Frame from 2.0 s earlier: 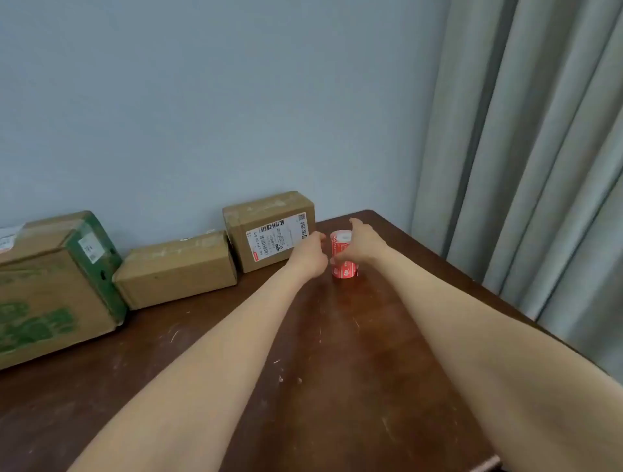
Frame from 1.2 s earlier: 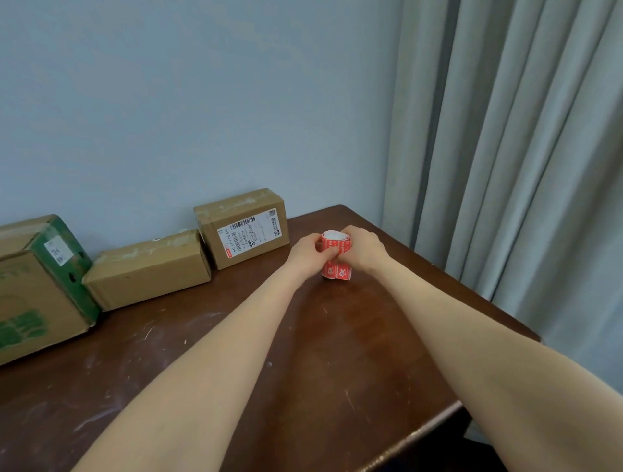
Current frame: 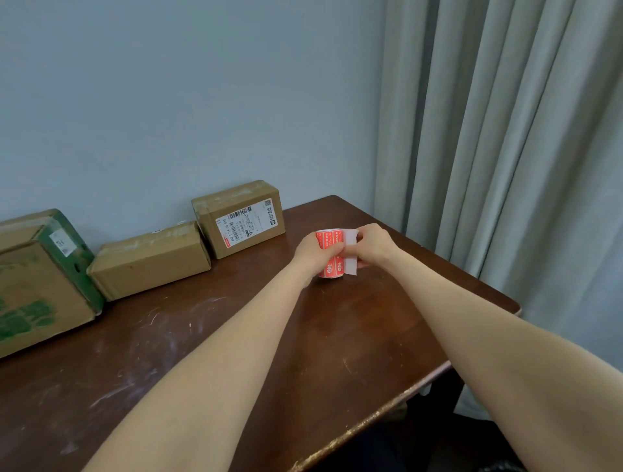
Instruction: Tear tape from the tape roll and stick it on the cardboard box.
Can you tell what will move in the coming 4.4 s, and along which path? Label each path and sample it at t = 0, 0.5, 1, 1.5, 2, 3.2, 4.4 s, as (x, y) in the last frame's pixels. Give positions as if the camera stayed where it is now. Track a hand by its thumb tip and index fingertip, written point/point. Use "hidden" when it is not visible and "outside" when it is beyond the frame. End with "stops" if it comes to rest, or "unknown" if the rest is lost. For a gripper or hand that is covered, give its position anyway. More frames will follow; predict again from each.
red and white tape roll: (331, 253) (319, 255) (337, 249) (348, 252) (364, 255) (361, 260) (362, 262)
left hand: (341, 242)/(325, 234) (326, 243)/(321, 240) (337, 251)/(330, 234) (345, 245)/(339, 240) (355, 245)/(351, 237) (337, 243)/(331, 238) (343, 232)/(345, 237)
right hand: (336, 249)/(343, 244) (328, 251)/(329, 239) (334, 263)/(334, 233) (331, 261)/(345, 244) (350, 242)/(345, 222) (348, 237)/(346, 237) (348, 234)/(348, 237)

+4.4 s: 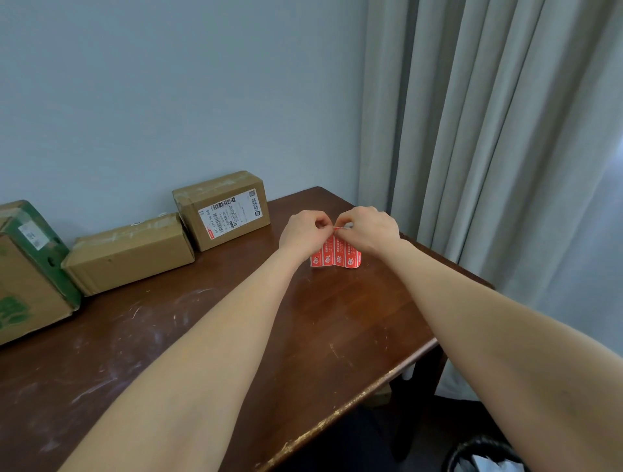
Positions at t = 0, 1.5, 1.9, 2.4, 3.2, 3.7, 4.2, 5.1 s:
left hand: (329, 222)/(331, 227) (329, 219)/(331, 229) (331, 223)/(331, 226) (331, 219)/(332, 222) (333, 228)/(329, 225) (335, 229)/(331, 226) (333, 234)/(326, 229) (330, 234)/(328, 233)

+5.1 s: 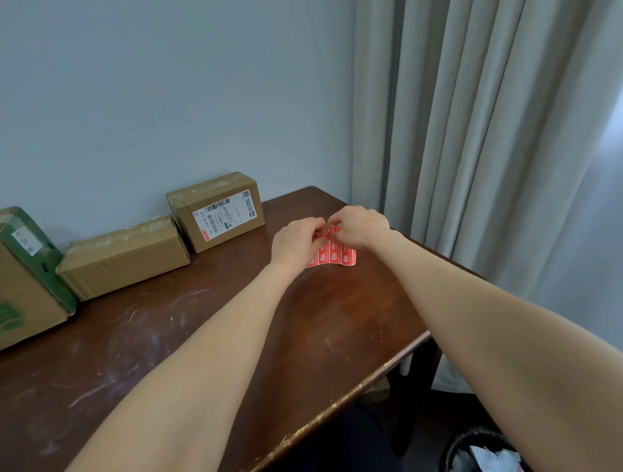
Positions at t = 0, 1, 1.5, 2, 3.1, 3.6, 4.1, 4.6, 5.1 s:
left hand: (324, 232)/(322, 231) (327, 236)/(323, 236) (327, 240)/(317, 233) (327, 243)/(312, 233) (331, 244)/(316, 239) (329, 238)/(312, 234) (331, 247)/(316, 240) (332, 256)/(317, 246) (319, 249)/(314, 246)
right hand: (334, 227)/(322, 226) (333, 229)/(324, 228) (331, 239)/(329, 227) (331, 236)/(328, 227) (328, 240)/(328, 225) (326, 239)/(329, 227) (329, 239)/(330, 226) (328, 239)/(331, 224) (340, 242)/(338, 220)

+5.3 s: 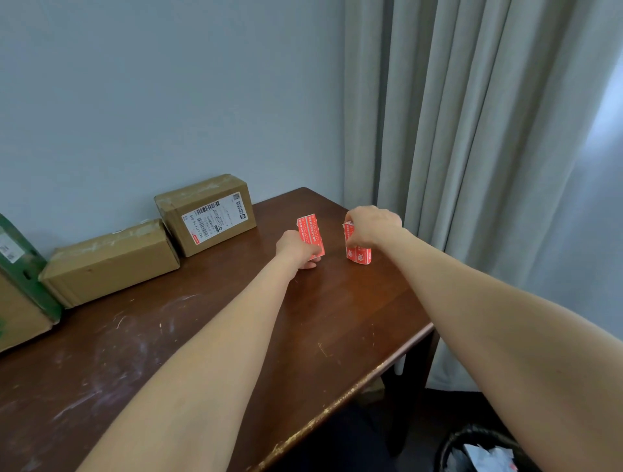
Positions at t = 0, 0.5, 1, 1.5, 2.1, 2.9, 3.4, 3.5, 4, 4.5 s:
red and white tape roll: (357, 246) (361, 244) (363, 233) stops
small cardboard box with white shipping label: (206, 214) (206, 214) (206, 214) (206, 214) (208, 211) (242, 226) (243, 233) (242, 233) (247, 243) (254, 256)
red tape strip on backing paper: (311, 236) (310, 232) (299, 221) (248, 205) (232, 169) (292, 186) (292, 203) (293, 203) (290, 196) (284, 187)
left hand: (318, 248)/(312, 243) (319, 246)/(309, 239) (307, 238)/(301, 230) (253, 223)/(241, 226) (159, 184)/(152, 198) (193, 216)/(187, 204) (214, 226)/(191, 225) (212, 228)/(202, 226) (211, 217)/(187, 224) (217, 224)/(200, 215)
right hand: (347, 242)/(348, 222) (341, 247)/(354, 211) (305, 212)/(326, 195) (252, 216)/(255, 222) (237, 176)/(232, 183) (296, 186)/(296, 195) (300, 200)/(300, 209) (300, 200)/(301, 208) (297, 196)/(296, 207) (287, 192)/(287, 207)

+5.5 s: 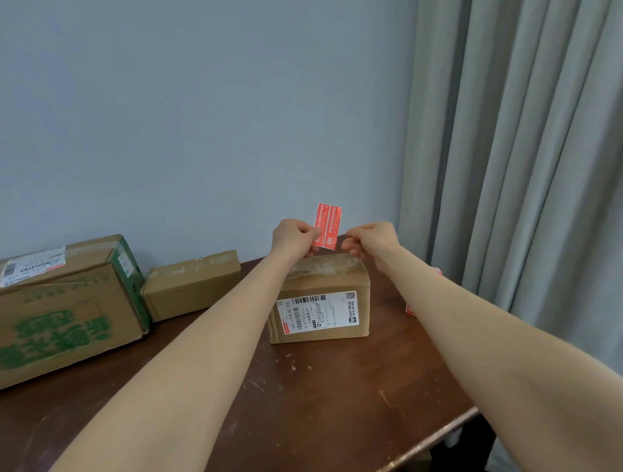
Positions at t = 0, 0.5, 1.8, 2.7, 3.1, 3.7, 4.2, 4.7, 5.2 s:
red tape strip on backing paper: (327, 227) (317, 231) (334, 228) (325, 234) (324, 240) (334, 242) (339, 241) (340, 238) (321, 235)
left hand: (319, 227)/(320, 233) (309, 232)/(308, 237) (310, 227)/(309, 233) (322, 238)/(323, 237) (323, 238)/(322, 236) (330, 239)/(334, 235) (338, 236)/(338, 235) (322, 236)/(323, 237) (297, 234)/(300, 235)
right hand: (351, 236)/(346, 240) (369, 234)/(359, 240) (334, 224)/(336, 229) (325, 229)/(324, 228) (326, 230)/(320, 234) (338, 232)/(330, 236) (344, 228)/(339, 232) (360, 226)/(356, 232) (372, 227)/(364, 229)

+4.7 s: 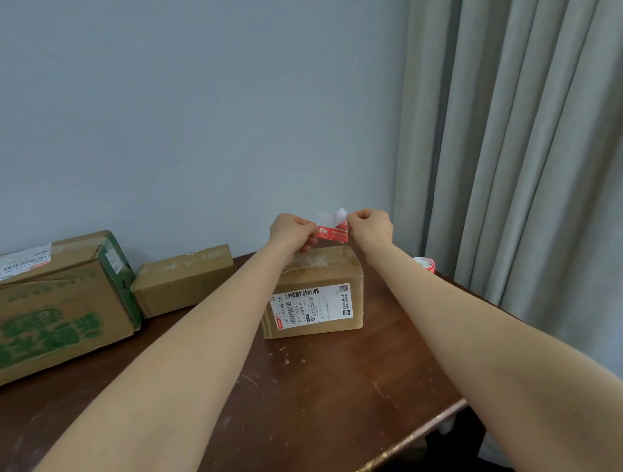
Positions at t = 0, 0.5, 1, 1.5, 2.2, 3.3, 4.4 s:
small cardboard box with white shipping label: (312, 293) (312, 293) (312, 293) (326, 289) (332, 287) stops
red tape strip on backing paper: (332, 231) (312, 227) (282, 226) (295, 218) (282, 239) (256, 325) (273, 322)
red tape sticker with white underside: (342, 218) (346, 216) (351, 218) (356, 214) (328, 207) (308, 227) (329, 222)
left hand: (315, 229)/(315, 230) (289, 227)/(292, 228) (256, 226)/(260, 227) (277, 231)/(279, 230) (258, 244)/(264, 237) (231, 314)/(231, 312) (337, 212)/(336, 214)
right hand: (353, 218)/(348, 225) (364, 219)/(356, 221) (371, 220)/(360, 222) (373, 223)/(361, 222) (345, 208)/(338, 210) (329, 228)/(321, 228) (348, 206)/(344, 210)

